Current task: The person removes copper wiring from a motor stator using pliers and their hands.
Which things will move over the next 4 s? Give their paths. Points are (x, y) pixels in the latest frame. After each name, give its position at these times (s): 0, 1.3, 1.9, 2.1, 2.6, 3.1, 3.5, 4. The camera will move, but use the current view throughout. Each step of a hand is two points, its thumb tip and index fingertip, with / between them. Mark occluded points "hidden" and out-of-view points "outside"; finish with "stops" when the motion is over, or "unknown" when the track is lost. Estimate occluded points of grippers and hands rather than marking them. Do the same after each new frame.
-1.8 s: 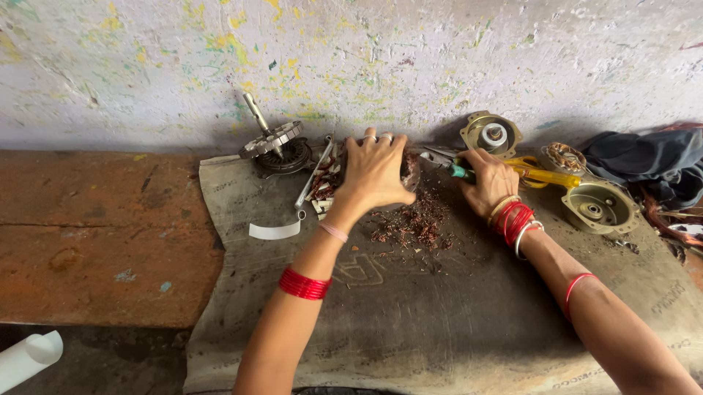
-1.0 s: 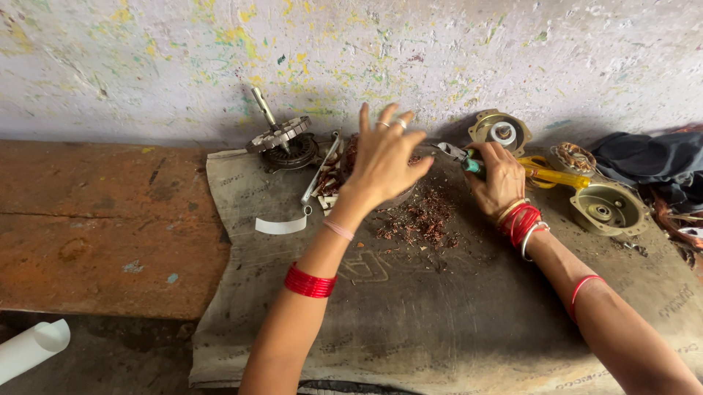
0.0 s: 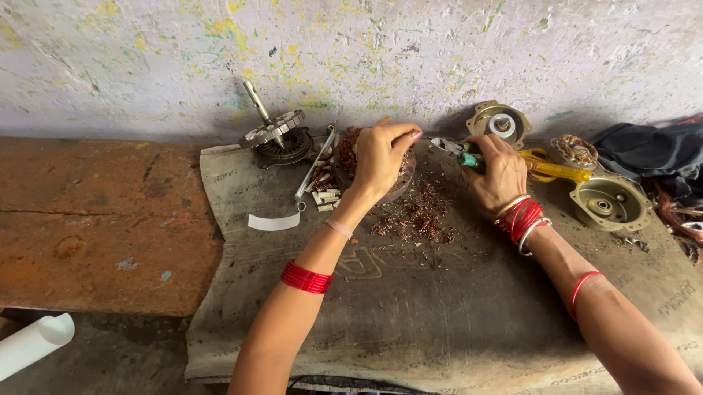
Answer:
left hand: (414, 131)/(417, 133) (408, 142)/(410, 145) (403, 137)/(401, 129) (413, 155)/(410, 141) (411, 142)/(409, 145) (363, 102)/(360, 111) (377, 115)/(368, 142) (387, 137)/(372, 106)
right hand: (466, 164)/(469, 144) (467, 163)/(471, 146) (466, 166)/(470, 147) (468, 169)/(470, 147) (466, 168)/(468, 146) (463, 171)/(465, 149) (473, 180)/(469, 146) (466, 182)/(467, 141)

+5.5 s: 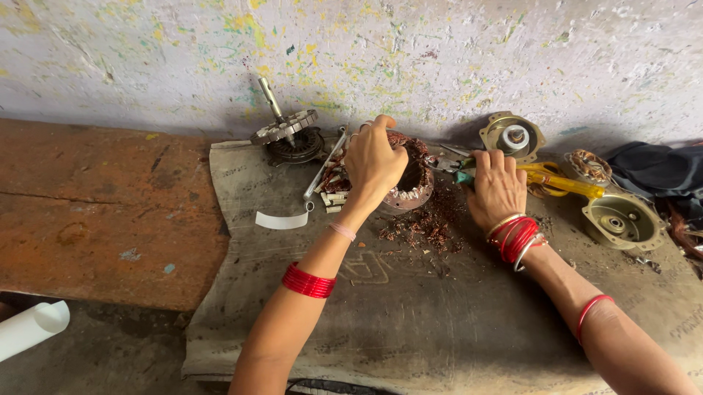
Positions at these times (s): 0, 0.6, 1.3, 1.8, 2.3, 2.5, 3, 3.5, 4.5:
green-handled cutting pliers: (462, 172) (462, 175) (461, 178) (462, 183) (471, 183) (473, 184) (496, 186) (486, 179) (486, 181)
left hand: (393, 150)/(388, 125) (391, 150)/(384, 123) (398, 156)/(391, 127) (390, 153)/(392, 127) (381, 154)/(387, 130) (383, 155)/(386, 134) (376, 155)/(376, 134) (400, 142)/(394, 126) (430, 144)/(427, 127)
right hand: (466, 186)/(479, 155) (464, 191)/(478, 164) (459, 190)/(473, 168) (468, 192)/(477, 181) (457, 196)/(480, 210) (461, 193)/(483, 211) (486, 191)/(491, 212) (491, 175)/(496, 165) (501, 183)/(487, 147)

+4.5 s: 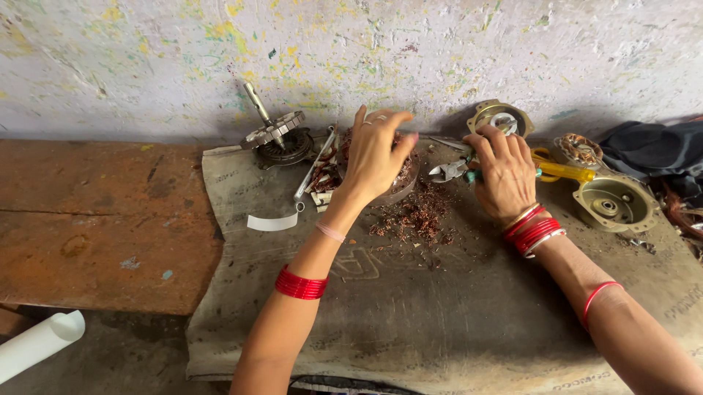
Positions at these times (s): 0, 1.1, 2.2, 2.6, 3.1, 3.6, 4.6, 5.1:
green-handled cutting pliers: (470, 171) (469, 172) (447, 160) (445, 160) (442, 162) (444, 170) (438, 205) (437, 238)
left hand: (414, 137)/(410, 121) (344, 95)/(344, 97) (370, 124)/(369, 129) (369, 131)/(367, 127) (376, 135)/(372, 132) (373, 139)/(370, 135) (370, 148)/(381, 136) (372, 146)/(381, 129)
right hand: (485, 172)/(468, 138) (480, 181)/(469, 141) (459, 173)/(458, 139) (453, 177)/(462, 150) (452, 168)/(458, 155) (452, 190)/(454, 192) (438, 219)/(433, 216) (440, 269)/(411, 252)

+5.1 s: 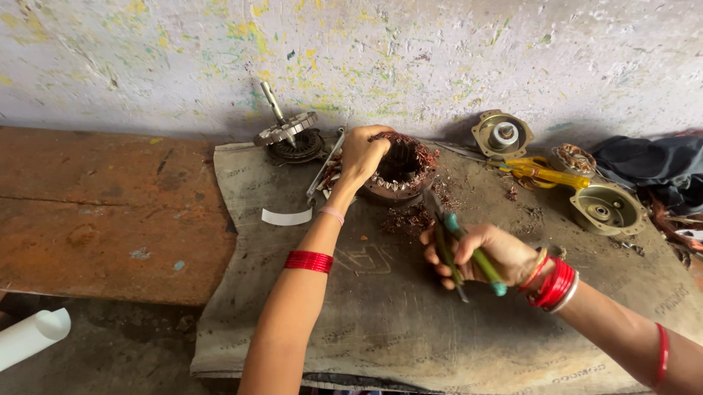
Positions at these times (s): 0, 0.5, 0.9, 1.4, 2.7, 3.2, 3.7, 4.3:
green-handled cutting pliers: (450, 230) (488, 197) (473, 199) (474, 202) (468, 195) (462, 202) (446, 199) (504, 214)
motor stator with copper windings: (397, 170) (398, 171) (399, 172) (406, 175) (414, 179) (406, 178) (396, 168) (398, 173)
left hand: (384, 146)/(391, 130) (381, 154)/(391, 132) (379, 160)/(390, 135) (386, 156)/(385, 135) (400, 164)/(392, 136) (387, 160)/(383, 137) (376, 158)/(365, 141) (377, 161)/(368, 143)
right hand: (455, 259)/(425, 245) (474, 205)/(462, 212) (463, 214)/(483, 208) (467, 215)/(497, 213) (484, 215)/(493, 212) (469, 229)/(458, 220) (458, 210)/(441, 204) (523, 224)/(502, 214)

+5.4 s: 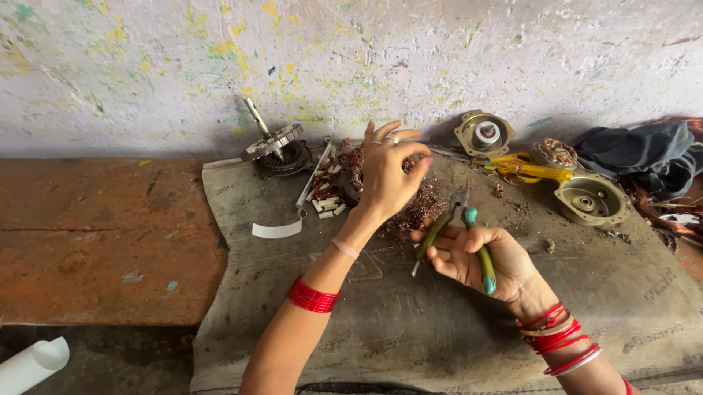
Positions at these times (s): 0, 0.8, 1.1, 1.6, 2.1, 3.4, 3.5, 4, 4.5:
green-handled cutting pliers: (461, 222) (493, 216) (504, 196) (499, 167) (451, 184) (442, 179) stops
left hand: (429, 159)/(425, 158) (427, 156)/(428, 154) (364, 129)/(359, 133) (360, 140)/(359, 144) (368, 152)/(367, 140) (363, 158)/(364, 141) (365, 161)/(367, 142) stops
right hand: (467, 245)/(427, 226) (482, 255)/(455, 213) (483, 214)/(477, 196) (477, 191)/(474, 185) (454, 205)/(470, 162) (459, 206)/(458, 151) (451, 200)/(458, 151) (448, 202)/(458, 157) (446, 202)/(456, 158)

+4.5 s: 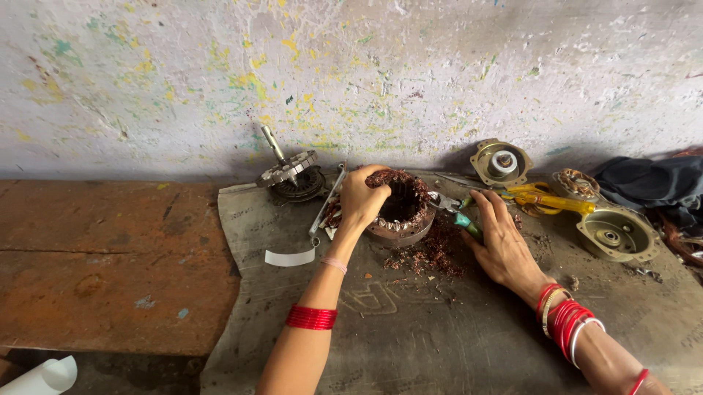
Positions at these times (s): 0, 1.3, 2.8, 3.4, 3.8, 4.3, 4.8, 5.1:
green-handled cutting pliers: (464, 214) (460, 217) (459, 215) (460, 214) (464, 209) (460, 215) (458, 223) (471, 187)
right hand: (465, 234)/(475, 190) (460, 237)/(472, 193) (460, 234)/(472, 191) (462, 233)/(474, 189) (474, 227)/(481, 190) (468, 229)/(473, 224) (459, 235)/(457, 251) (459, 200)/(455, 207)

